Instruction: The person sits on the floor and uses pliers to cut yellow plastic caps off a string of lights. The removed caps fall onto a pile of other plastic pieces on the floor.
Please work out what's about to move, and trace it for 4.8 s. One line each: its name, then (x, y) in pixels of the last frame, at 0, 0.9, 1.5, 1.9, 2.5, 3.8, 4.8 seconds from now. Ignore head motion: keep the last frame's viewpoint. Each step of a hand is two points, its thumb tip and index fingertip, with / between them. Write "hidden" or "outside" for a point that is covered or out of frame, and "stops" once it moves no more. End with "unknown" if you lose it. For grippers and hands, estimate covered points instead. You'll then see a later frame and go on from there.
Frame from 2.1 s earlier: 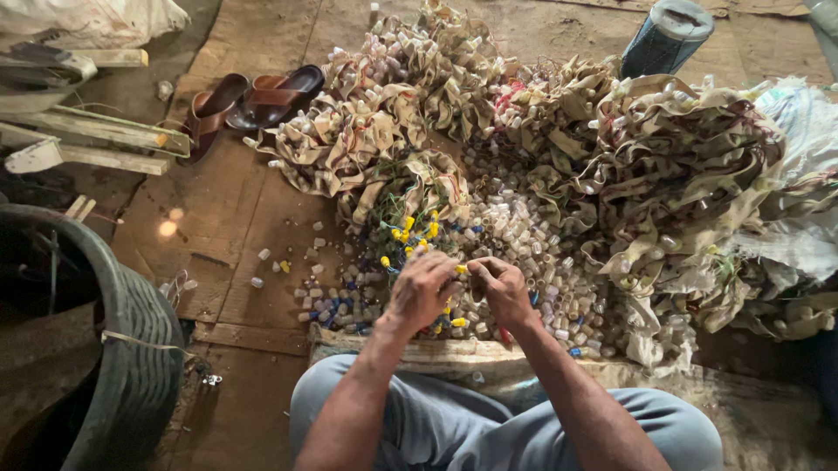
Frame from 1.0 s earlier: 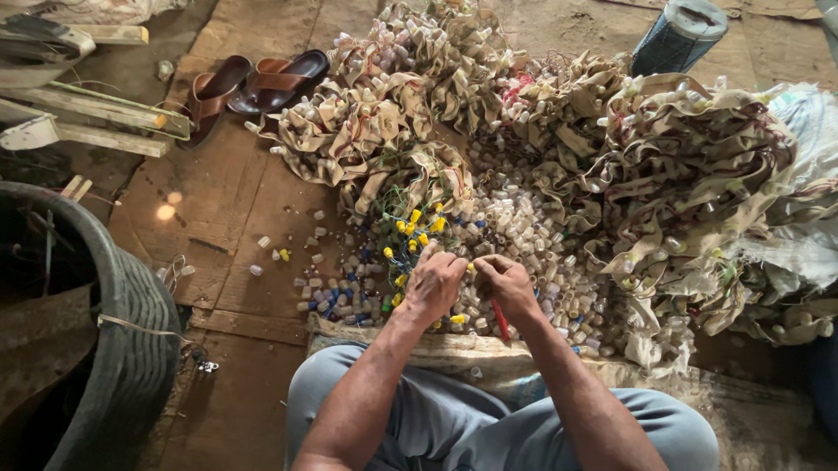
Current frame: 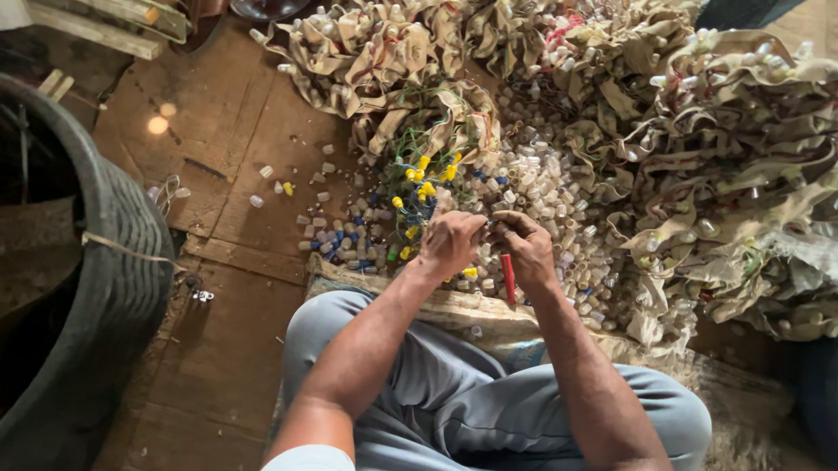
red-handled pliers: (507, 266) (516, 252) (493, 266) (493, 262) (522, 254) (497, 277) (497, 277)
tangled string of lights with yellow caps: (423, 209) (428, 215) (436, 212) (434, 208) (440, 223) (441, 220) (440, 213)
left hand: (485, 224)/(488, 219) (467, 207)/(466, 214) (472, 214)/(467, 221) (465, 213)/(468, 220) (453, 197)/(453, 197) (439, 226)/(447, 225) (473, 236)/(481, 234)
right hand: (500, 224)/(493, 215) (511, 272)/(502, 271) (483, 283)/(491, 296) (481, 278)/(500, 284) (509, 256)/(510, 280) (507, 233)/(498, 229) (494, 238)/(488, 231)

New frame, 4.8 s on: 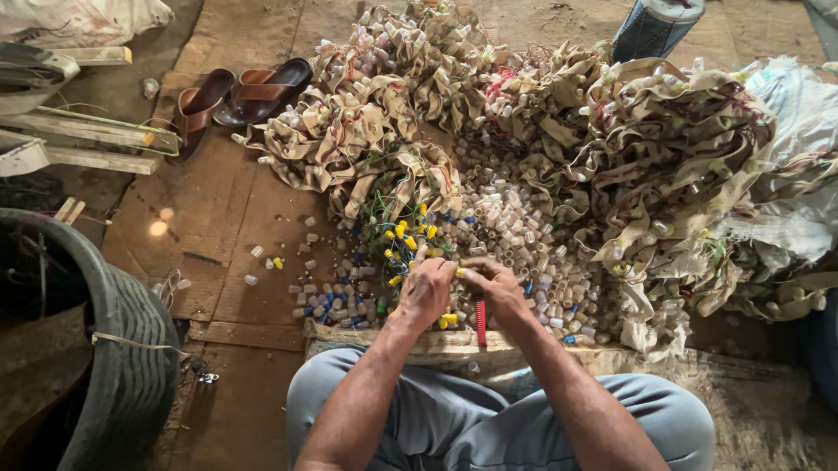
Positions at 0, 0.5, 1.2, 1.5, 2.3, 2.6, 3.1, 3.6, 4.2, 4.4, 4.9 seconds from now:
red-handled pliers: (481, 307) (481, 307) (481, 307) (481, 307) (481, 307) (483, 304) (477, 287) (461, 297) (470, 324) (492, 285) (479, 305)
left hand: (446, 274)/(453, 271) (446, 273)/(453, 270) (442, 278)/(446, 275) (447, 284)/(453, 278) (447, 268)/(449, 264) (444, 266)/(441, 261) (431, 252)/(431, 255) (435, 259)/(433, 263) (432, 258)/(433, 262) (435, 256)/(434, 251) (433, 277)/(424, 276)
right hand: (465, 273)/(461, 267) (468, 274)/(463, 268) (472, 275)/(465, 278) (468, 278)/(463, 279) (479, 304)/(502, 285) (473, 308)/(482, 320) (475, 303)/(478, 317) (458, 317)/(470, 326) (463, 295)/(459, 314) (479, 288)/(491, 310) (475, 311)/(484, 314)

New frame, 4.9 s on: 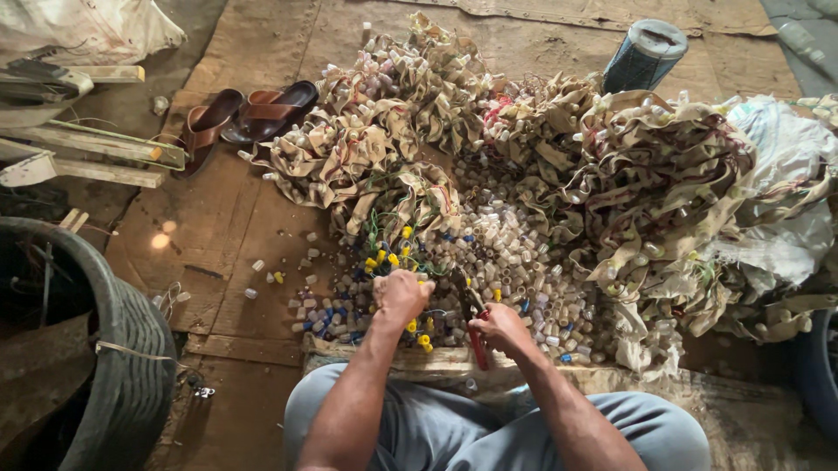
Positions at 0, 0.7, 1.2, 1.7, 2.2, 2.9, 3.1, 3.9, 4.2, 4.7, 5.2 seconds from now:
red-handled pliers: (475, 314) (480, 336) (477, 324) (477, 324) (477, 324) (477, 324) (477, 324) (477, 324) (475, 322) (482, 292) (456, 296)
left hand: (429, 288)/(420, 287) (410, 279)/(411, 277) (439, 282)/(440, 285) (445, 294)/(449, 293) (441, 293)/(446, 291) (442, 294)/(447, 288) (439, 293)/(446, 286) (448, 290)/(450, 287) (441, 279)/(438, 280) (429, 265)/(428, 268) (428, 265)/(429, 272)
right hand: (470, 323)/(479, 325) (459, 316)/(473, 298) (458, 298)/(462, 283) (466, 283)/(462, 295) (469, 282)/(463, 283) (475, 281)/(473, 270) (464, 287)/(460, 287) (479, 277)/(478, 286) (470, 333)/(490, 336) (474, 315)/(471, 321) (457, 327)/(460, 323)

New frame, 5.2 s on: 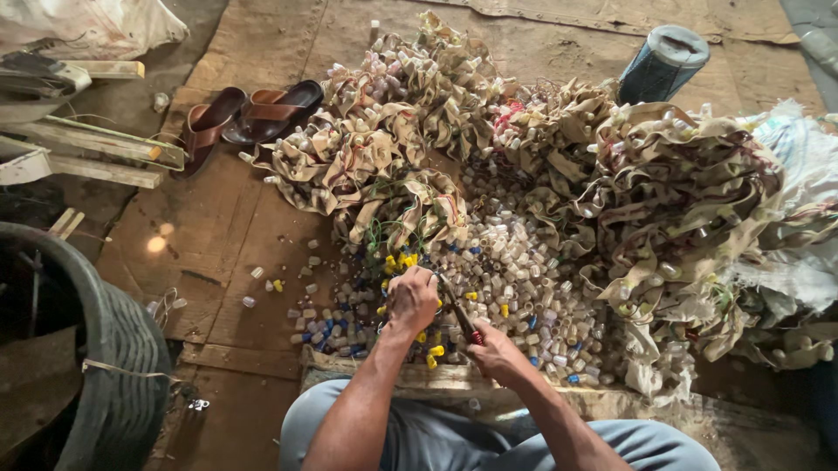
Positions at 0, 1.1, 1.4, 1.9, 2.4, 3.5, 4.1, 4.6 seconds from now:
red-handled pliers: (462, 319) (461, 318) (461, 316) (486, 307) (485, 343) (487, 356) stops
left hand: (432, 277)/(433, 283) (438, 281)/(437, 284) (434, 283)/(436, 286) (427, 278)/(427, 278) (415, 274)/(421, 278) (440, 301)/(443, 300) stops
right hand: (461, 343)/(464, 338) (456, 328)/(465, 347) (458, 328)/(463, 341) (478, 314)/(484, 326) (474, 305)/(479, 297) (456, 297)/(456, 287) (467, 305)/(465, 288) (465, 296)/(459, 296)

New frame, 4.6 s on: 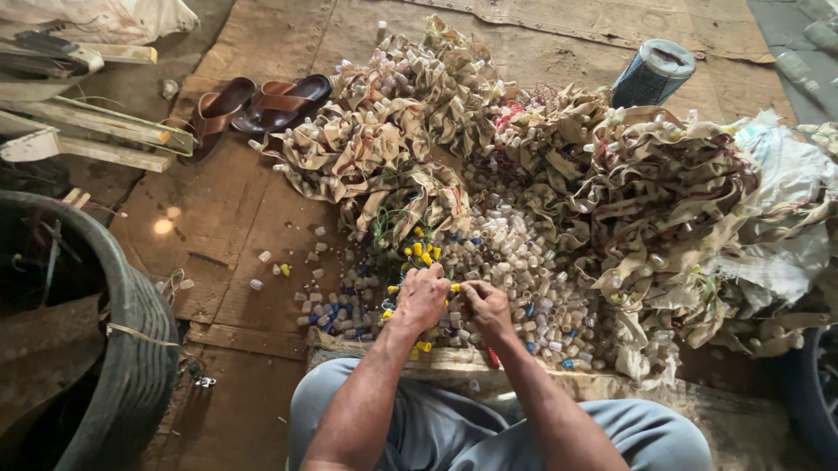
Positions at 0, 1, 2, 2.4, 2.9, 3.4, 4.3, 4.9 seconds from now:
red-handled pliers: (490, 347) (485, 327) (477, 315) (471, 314) (473, 315) (472, 310) (495, 299) (485, 305)
left hand: (442, 296)/(443, 293) (440, 286)/(445, 286) (442, 273)/(437, 278) (442, 275)/(438, 278) (440, 273)/(436, 278) (441, 277)/(438, 277) (435, 286)/(431, 289) (393, 245)/(400, 249)
right hand: (465, 287)/(459, 287) (479, 331)/(506, 308) (480, 348)/(480, 339) (480, 348)/(478, 339) (482, 349)/(477, 337) (478, 342)/(479, 336) (491, 312)/(488, 317) (485, 322)/(484, 324)

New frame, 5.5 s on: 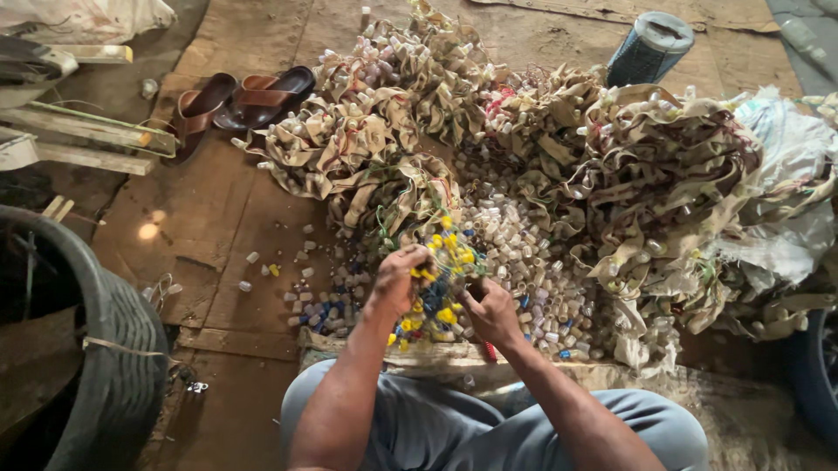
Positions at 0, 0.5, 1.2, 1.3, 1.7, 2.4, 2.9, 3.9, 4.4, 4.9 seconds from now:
red-handled pliers: (487, 343) (487, 343) (487, 343) (487, 343) (487, 343) (487, 343) (487, 343) (485, 315) (483, 300) (491, 285)
left hand: (423, 249)/(429, 255) (390, 244)/(384, 239) (450, 287)/(455, 288) (449, 290)/(454, 288) (452, 289)/(458, 288) (454, 288)/(462, 280) (445, 283)/(449, 282) (454, 269)/(451, 268) (432, 268)/(436, 269) (441, 264)/(437, 269)
right hand: (459, 290)/(466, 292) (479, 279)/(475, 272) (474, 288)/(470, 278) (479, 285)/(481, 272) (474, 283)/(470, 275) (474, 282)/(472, 280) (485, 276)/(480, 280) (484, 327)/(504, 335) (490, 310)/(496, 320) (492, 325)/(483, 309)

